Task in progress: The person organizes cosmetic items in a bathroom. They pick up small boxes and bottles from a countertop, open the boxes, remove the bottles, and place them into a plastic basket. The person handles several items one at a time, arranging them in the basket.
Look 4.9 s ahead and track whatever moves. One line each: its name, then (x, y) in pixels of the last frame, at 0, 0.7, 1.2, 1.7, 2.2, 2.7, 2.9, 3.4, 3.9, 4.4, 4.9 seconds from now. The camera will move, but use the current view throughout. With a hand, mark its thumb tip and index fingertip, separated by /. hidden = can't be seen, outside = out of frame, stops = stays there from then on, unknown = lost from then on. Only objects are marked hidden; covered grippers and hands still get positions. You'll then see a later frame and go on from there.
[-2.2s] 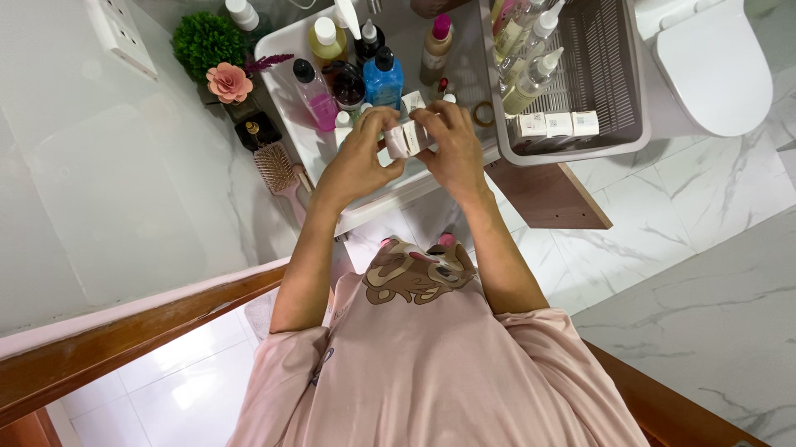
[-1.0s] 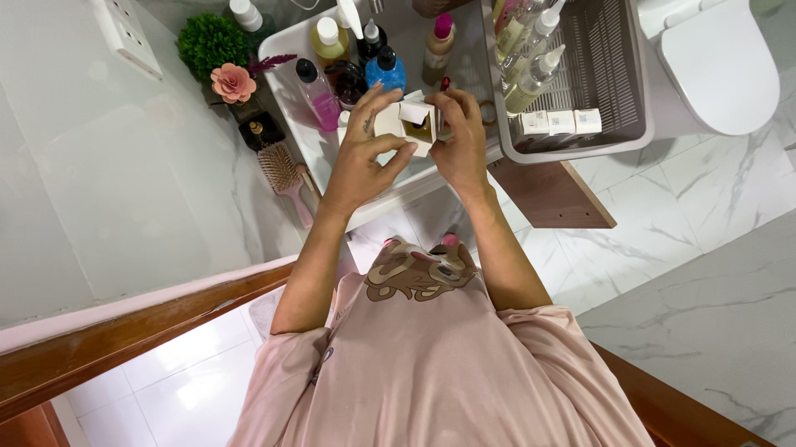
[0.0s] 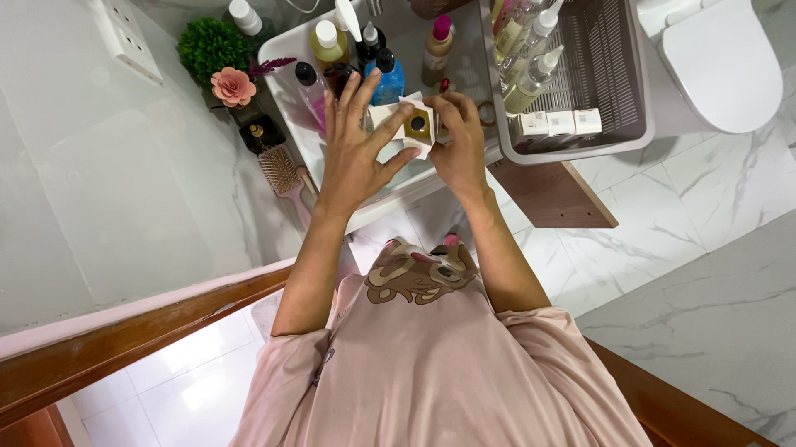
yellow bottle with black cap: (418, 124) (408, 134) (405, 132) (392, 118) (362, 120) (341, 129) (341, 140) (361, 121) (335, 103) (348, 97) (342, 98)
left hand: (421, 155)/(412, 110) (416, 161)/(402, 121) (408, 145)/(401, 128) (379, 118)/(373, 98) (321, 102)/(333, 88) (299, 94)/(335, 90) (300, 96)/(341, 101) (366, 135)/(356, 84) (316, 111)/(334, 81) (344, 112)/(332, 71) (344, 121)/(337, 81)
right hand: (433, 140)/(426, 102) (428, 146)/(417, 109) (419, 141)/(414, 107) (413, 143)/(423, 101) (419, 149)/(428, 105) (421, 148)/(428, 105) (420, 148)/(427, 104) (421, 146)/(429, 101) stops

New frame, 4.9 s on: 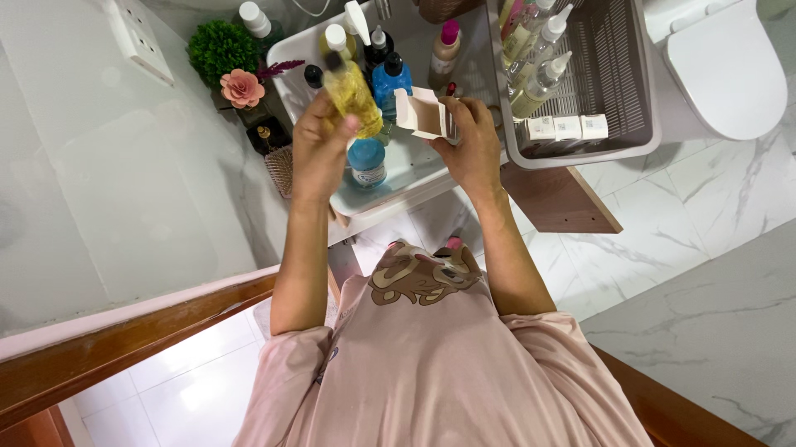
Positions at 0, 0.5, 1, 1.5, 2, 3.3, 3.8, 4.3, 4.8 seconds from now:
white carton with gold oval label: (427, 117) (426, 118) (423, 119) (421, 119) (434, 126) (430, 128) (426, 122) (422, 128) (401, 134)
yellow bottle with black cap: (352, 97) (368, 104) (363, 108) (361, 107) (405, 126) (411, 124) (424, 122) (426, 126) (399, 126)
left hand: (354, 119)/(347, 80) (376, 127)/(360, 83) (376, 130)/(357, 86) (375, 127)/(352, 85) (417, 145)/(384, 100) (409, 146)/(403, 109) (412, 143)/(393, 99) (412, 134)/(382, 83) (377, 104)/(378, 108)
right hand: (432, 143)/(443, 100) (432, 145)/(444, 100) (428, 144)/(440, 100) (428, 144)/(440, 100) (421, 143)/(434, 102) (422, 149)/(439, 109) (420, 147)/(446, 105) (406, 147)/(439, 109) (401, 164)/(419, 115)

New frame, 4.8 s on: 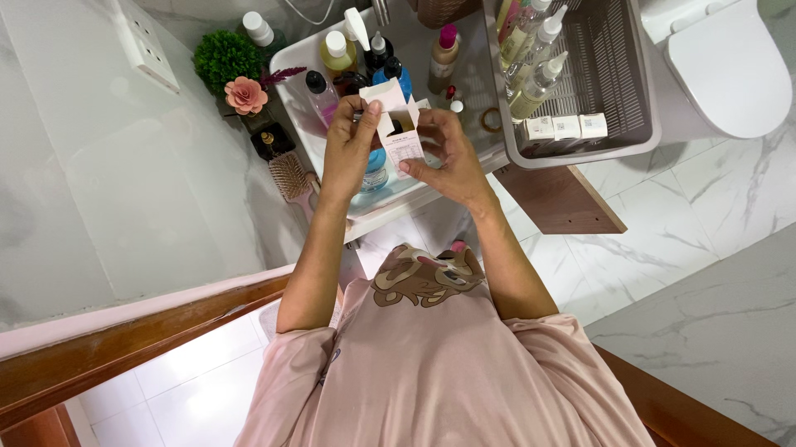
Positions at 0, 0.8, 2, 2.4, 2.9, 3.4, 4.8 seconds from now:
white carton with gold oval label: (399, 134) (407, 143) (411, 138) (411, 136) (410, 135) (412, 129) (422, 128)
left hand: (374, 105)/(377, 109) (384, 113)/(395, 97) (403, 131)/(405, 116) (402, 135)/(406, 124) (405, 138)/(407, 127) (406, 146)/(412, 132) (421, 153)/(406, 125)
right hand: (400, 164)/(417, 115) (402, 170)/(407, 119) (401, 164)/(430, 108) (402, 162)/(429, 108) (401, 160)/(428, 108) (400, 158)/(432, 102) (416, 151)/(437, 110)

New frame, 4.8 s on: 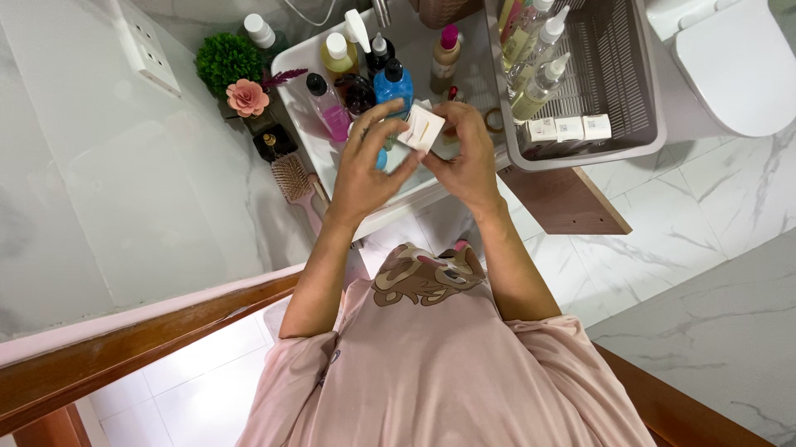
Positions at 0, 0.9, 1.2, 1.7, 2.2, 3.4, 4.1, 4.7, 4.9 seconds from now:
white carton with gold oval label: (422, 128) (418, 127) (427, 128) (423, 121) (411, 125) (409, 131) (466, 128) (585, 117) (601, 114)
small white carton flap: hidden (396, 126) (404, 120) (355, 104) hidden hidden hidden hidden hidden
left hand: (421, 153)/(405, 125) (394, 126)/(394, 121) (389, 123)/(394, 122) (348, 114)/(346, 106) (319, 130)/(321, 120) (408, 135)/(400, 101) (459, 118)/(461, 109) (577, 132)/(566, 72) (595, 117)/(582, 65)
right hand: (416, 151)/(437, 110) (418, 146)/(437, 110) (413, 146)/(441, 110) (409, 141)/(440, 106) (399, 147)/(427, 110) (405, 158)/(423, 107) (457, 156)/(484, 100) (593, 118)/(602, 85) (616, 123)/(619, 88)

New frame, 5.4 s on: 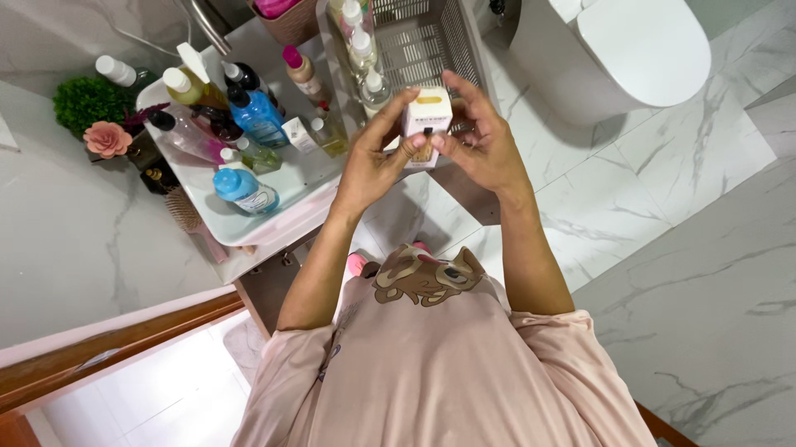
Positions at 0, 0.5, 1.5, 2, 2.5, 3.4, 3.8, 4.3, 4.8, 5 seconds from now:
white carton with gold oval label: (427, 122) (494, 87) (469, 121) (468, 113) (466, 118) (461, 127) stops
white carton with QR code: (416, 142) (416, 142) (417, 130) (415, 115) (425, 101) (444, 85) (418, 102) (418, 107) (413, 121) (413, 129)
left hand: (425, 138)/(413, 87) (429, 129)/(431, 99) (414, 148)/(416, 112) (422, 125)/(415, 86) (410, 92)/(400, 53) (413, 109)/(390, 65) (384, 147)/(379, 104) (376, 145)/(384, 121) stops
right hand: (432, 139)/(448, 78) (499, 100)/(513, 61) (483, 135)/(475, 113) (458, 124)/(452, 88) (433, 125)/(431, 68) (449, 100)/(452, 55) (424, 121)/(424, 78) (423, 121)/(422, 81) (417, 140)/(413, 106) (422, 148)/(416, 119)

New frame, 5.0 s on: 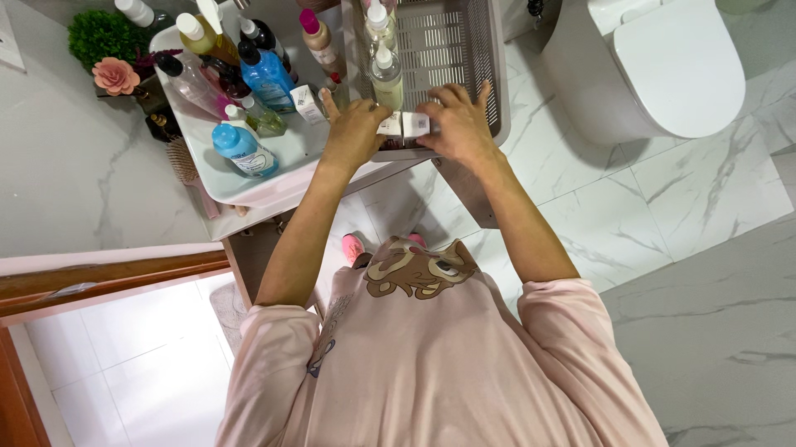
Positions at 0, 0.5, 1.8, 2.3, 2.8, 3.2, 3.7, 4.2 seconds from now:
white carton with QR code: (415, 125) (415, 122) (415, 123) (411, 124) (399, 140) stops
left hand: (381, 139)/(389, 115) (400, 137)/(407, 114) (403, 139)/(411, 113) (401, 136)/(403, 111) (298, 100)/(290, 85) (219, 123)/(213, 120) (178, 124)/(173, 111) (170, 123)/(149, 98)
right hand: (422, 146)/(419, 115) (447, 138)/(443, 101) (452, 136)/(442, 109) (450, 122)/(447, 90) (392, 85)/(389, 64) (304, 92)/(296, 76) (280, 115)/(271, 88) (326, 142)/(314, 101)

